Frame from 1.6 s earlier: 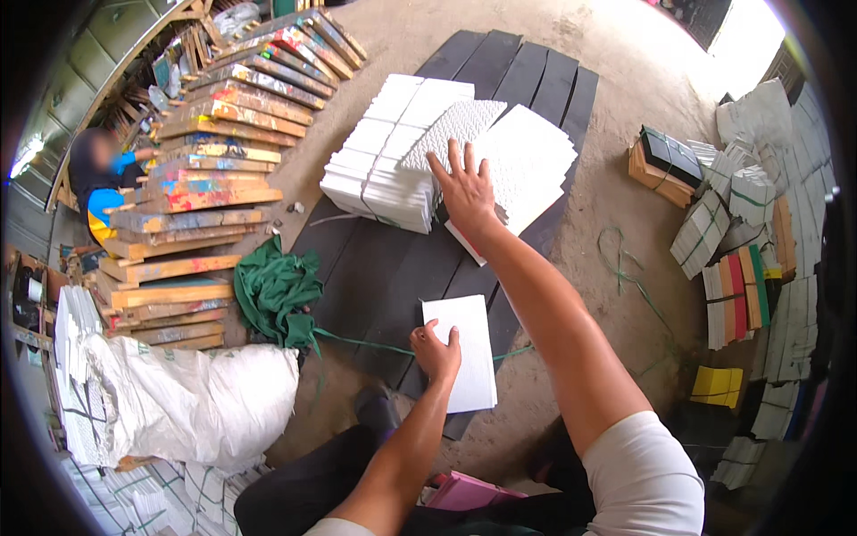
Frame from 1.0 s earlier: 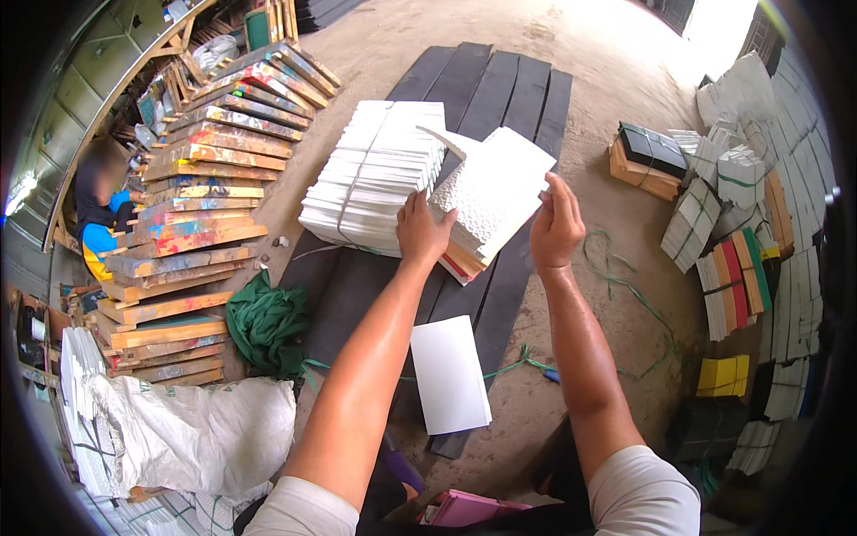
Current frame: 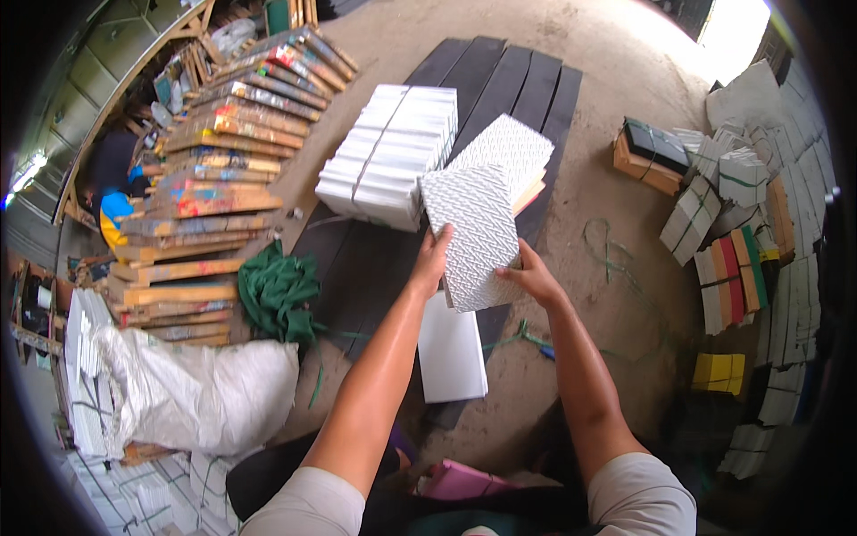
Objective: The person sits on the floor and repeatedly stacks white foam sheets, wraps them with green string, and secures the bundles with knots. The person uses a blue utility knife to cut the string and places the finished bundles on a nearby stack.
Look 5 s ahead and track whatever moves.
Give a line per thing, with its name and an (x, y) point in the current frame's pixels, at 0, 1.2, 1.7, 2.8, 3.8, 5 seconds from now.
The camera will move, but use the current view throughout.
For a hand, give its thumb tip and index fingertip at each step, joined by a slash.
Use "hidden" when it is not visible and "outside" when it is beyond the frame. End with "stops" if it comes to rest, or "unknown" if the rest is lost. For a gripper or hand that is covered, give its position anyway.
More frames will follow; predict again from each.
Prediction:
white textured foam sheets: (473, 236) (446, 338) (452, 344) hidden hidden hidden
white textured foam sheets: (506, 154) (506, 154) (496, 166) (435, 341) (450, 350) (450, 350)
left hand: (449, 226)/(450, 218) (435, 350)/(413, 343) (441, 356)/(417, 349) (423, 343)/(410, 329) (424, 330)/(402, 323) (431, 329)/(414, 323)
right hand: (498, 265)/(501, 240) (464, 347)/(481, 331) (480, 194)/(514, 208) (456, 341)/(469, 328) (477, 250)/(501, 251) (470, 204)/(504, 208)

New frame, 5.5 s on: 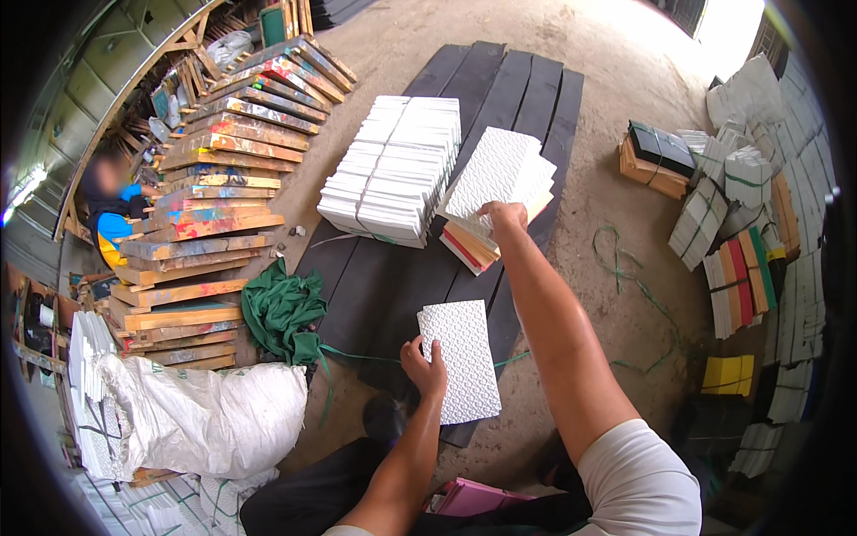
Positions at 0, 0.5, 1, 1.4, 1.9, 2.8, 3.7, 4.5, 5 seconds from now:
white textured foam sheets: (491, 176) (496, 175) (546, 201) (526, 246) (474, 333) (462, 354) (460, 362) stops
white textured foam sheets: hidden hidden (490, 179) (438, 257) hidden hidden hidden hidden hidden
white textured foam sheets: hidden hidden hidden (496, 179) (496, 179) (496, 179) (493, 184) (498, 166) (462, 267)
left hand: (438, 343)/(420, 337) (442, 294)/(432, 289) (474, 212)/(441, 198) (410, 231)/(423, 224) (409, 322)/(425, 316) (426, 357)/(425, 349) (442, 346)/(416, 335) (435, 346)/(413, 337) (418, 298)/(421, 293)
right hand: (481, 213)/(496, 218) (489, 217)/(513, 214) (557, 244)/(565, 234) (592, 236)/(587, 228) (530, 301)/(535, 291) (474, 356)/(498, 338) (471, 226)/(526, 226) (506, 214)/(530, 199) (508, 310)/(511, 274)

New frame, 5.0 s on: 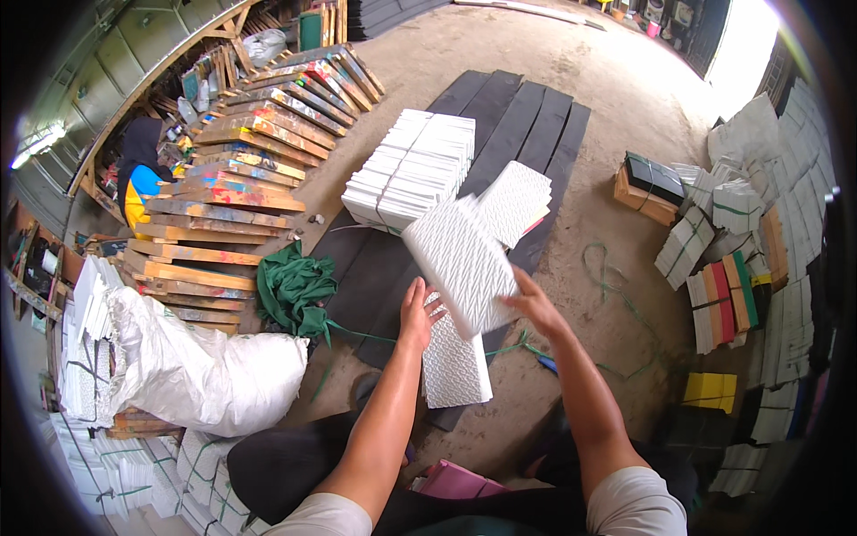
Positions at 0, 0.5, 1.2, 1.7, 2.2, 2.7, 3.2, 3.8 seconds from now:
white textured foam sheets: (463, 265) (458, 318) (476, 335) (455, 350) (449, 354) (454, 372) stops
white textured foam sheets: (513, 201) (513, 201) (513, 201) (513, 201) (513, 201) (512, 198) (515, 195) (437, 311)
left hand: (423, 281)/(425, 281) (445, 307)/(433, 296) (408, 315)/(407, 309) (427, 338)/(423, 329) (434, 335)/(408, 321) (462, 340)/(424, 315) (462, 338)/(423, 315) (419, 302)/(419, 294)
right hand: (502, 297)/(506, 268) (476, 320)/(490, 300) (494, 322)/(501, 317) (471, 340)/(489, 333) (482, 303)/(497, 306) (485, 251)/(495, 209) (514, 234)/(509, 204) (462, 335)/(473, 300)

